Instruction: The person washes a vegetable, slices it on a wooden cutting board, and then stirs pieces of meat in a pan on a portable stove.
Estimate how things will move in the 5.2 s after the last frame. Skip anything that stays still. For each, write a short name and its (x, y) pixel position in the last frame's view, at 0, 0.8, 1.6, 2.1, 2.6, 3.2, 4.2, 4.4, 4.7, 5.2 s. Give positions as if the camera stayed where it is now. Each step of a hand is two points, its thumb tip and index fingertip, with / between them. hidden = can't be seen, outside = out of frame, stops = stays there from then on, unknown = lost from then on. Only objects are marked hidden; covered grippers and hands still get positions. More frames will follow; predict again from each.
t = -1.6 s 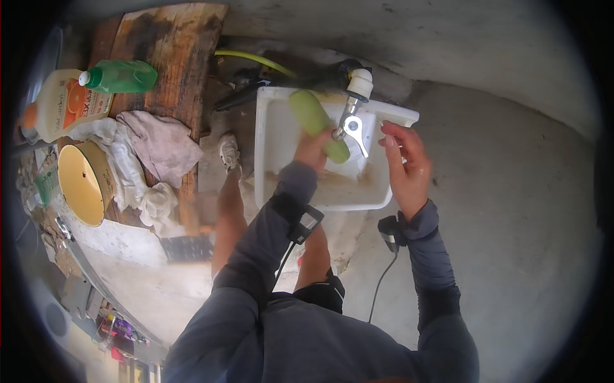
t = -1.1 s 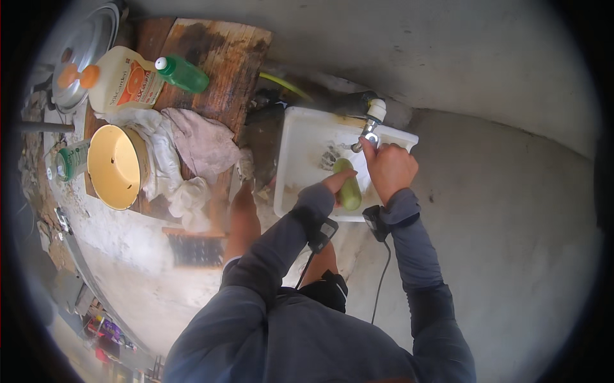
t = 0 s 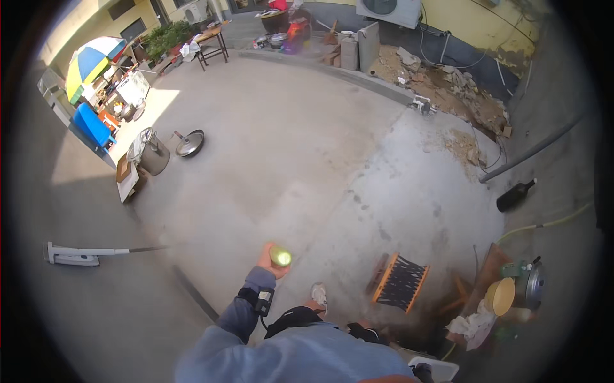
pale green zucchini: (279, 257) (207, 257) (207, 123) (214, 116) (204, 77) (201, 58) (210, 40) stops
left hand: (273, 240)/(278, 244) (200, 247)/(206, 244) (200, 121)/(205, 122) (208, 115)/(212, 116) (198, 75)/(202, 79) (201, 56)/(199, 60) (212, 40)/(208, 41) stops
right hand: (414, 365)/(416, 364) (349, 119)/(354, 123) (360, 134)/(366, 135) (288, 43)/(291, 44) (299, 56)/(302, 58) (229, 35)/(230, 35) (217, 35)/(217, 37) (216, 35)/(216, 36) stops

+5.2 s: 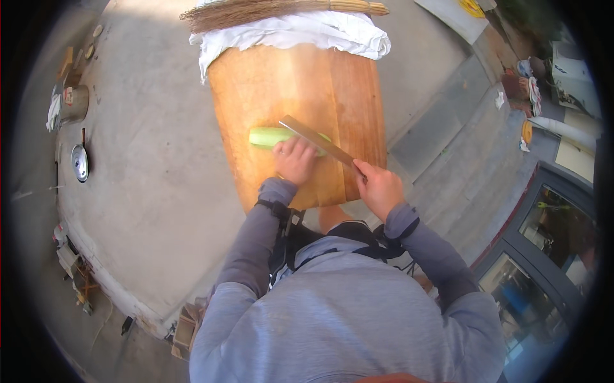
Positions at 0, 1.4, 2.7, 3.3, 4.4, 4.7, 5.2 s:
steel cleaver with wooden handle: (318, 140) (305, 128) (303, 126) (300, 136) (306, 146) (296, 136) (297, 132)
right hand: (359, 172)/(358, 161) (348, 160)/(347, 151) (345, 156)/(343, 149) (346, 167)/(345, 159) (353, 177)/(352, 169) (344, 167)/(342, 158) (344, 166)/(343, 157)

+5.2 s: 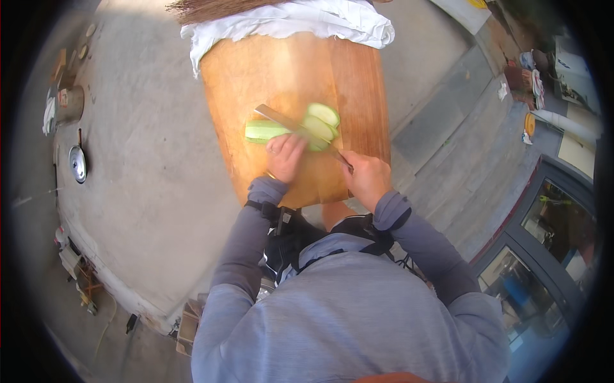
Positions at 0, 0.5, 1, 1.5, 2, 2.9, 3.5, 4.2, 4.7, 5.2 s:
pale green zucchini: (283, 133) (284, 133) (283, 135) (283, 133) (282, 133) (277, 133) (276, 134) (271, 134) stops
steel cleaver with wooden handle: (296, 127) (293, 123) (289, 122) (294, 122) (293, 120) (299, 138) (297, 137) (288, 132) (297, 141) (290, 140)
left hand: (299, 147)/(304, 137) (302, 145)/(304, 136) (303, 146)/(303, 138) (303, 145)/(304, 136) (304, 145)/(305, 136) (300, 144)/(298, 134) (296, 142)/(296, 135) (288, 144)/(291, 135) stops
right hand: (345, 161)/(345, 152) (341, 156)/(341, 147) (338, 153)/(336, 145) (342, 156)/(341, 150) (339, 155)/(340, 148) (349, 168)/(348, 164) (347, 168)/(346, 162) (339, 166)/(340, 161) (344, 174)/(345, 170) (344, 175)/(343, 171)

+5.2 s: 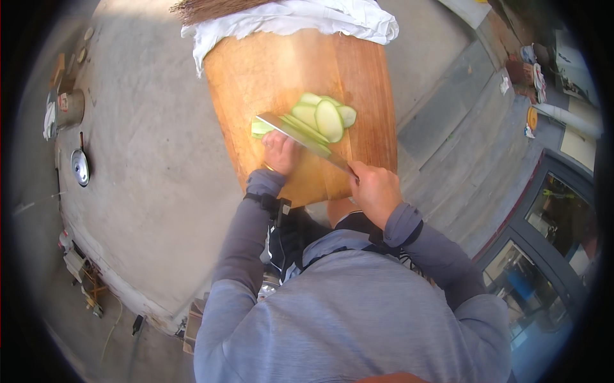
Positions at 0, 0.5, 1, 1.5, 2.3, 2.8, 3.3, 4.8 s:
steel cleaver with wooden handle: (298, 137) (293, 135) (285, 118) (286, 119) (283, 115) (292, 136) (285, 136) (285, 134)
left hand: (296, 139)/(296, 131) (289, 144)/(291, 134) (293, 139)/(295, 129) (292, 138)/(294, 128) (285, 135)/(285, 125) (281, 134)/(283, 125) (280, 135)/(281, 127) (274, 137)/(275, 127)
right hand: (353, 172)/(352, 168) (346, 166)/(346, 160) (332, 152)/(335, 149) (332, 152)/(331, 146) (325, 148)/(328, 150) (337, 169)/(339, 165) (339, 171)/(337, 166) (331, 165)/(334, 160)

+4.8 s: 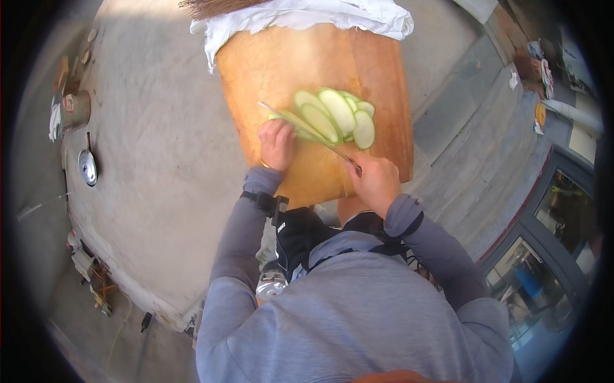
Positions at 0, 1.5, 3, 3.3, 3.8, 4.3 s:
steel cleaver with wooden handle: (302, 130) (294, 127) (292, 130) (293, 132) (290, 136) (288, 118)
right hand: (349, 161)/(351, 157) (339, 164)/(342, 160) (337, 166)/(340, 161) (335, 169)/(339, 167) (338, 174)/(340, 172) (329, 159)/(329, 157)

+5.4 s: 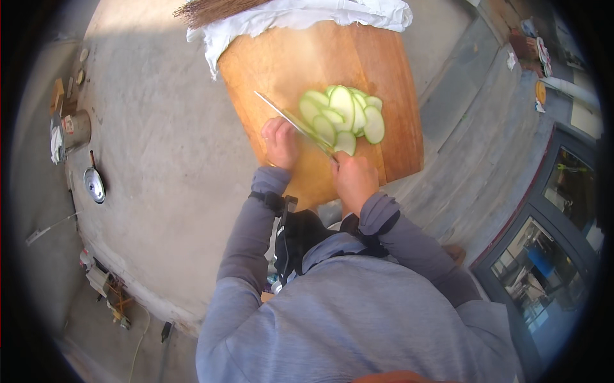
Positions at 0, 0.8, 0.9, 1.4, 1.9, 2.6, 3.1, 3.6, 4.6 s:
pale green zucchini: (297, 126) (297, 127) (297, 126) (291, 123) (292, 128) (287, 126) (333, 118) (336, 117) (332, 123)
steel cleaver with wooden handle: (295, 123) (303, 133) (303, 131) (286, 109) (292, 128) (291, 120) (311, 141) (366, 152) (379, 70)
left hand: (291, 127)/(292, 120) (290, 126)/(290, 119) (289, 126)/(289, 119) (287, 127)/(288, 123) (286, 128)/(287, 121) (287, 127)/(286, 121) (268, 132)/(253, 125) (360, 158)/(357, 111) (294, 103)/(291, 105)
right hand: (335, 161)/(338, 161) (348, 172)/(348, 167) (347, 172)/(347, 168) (319, 149)/(323, 151) (336, 168)/(337, 167) (332, 160)/(334, 159) (365, 163)/(365, 152) (412, 146)/(406, 135) (422, 97)/(424, 86)

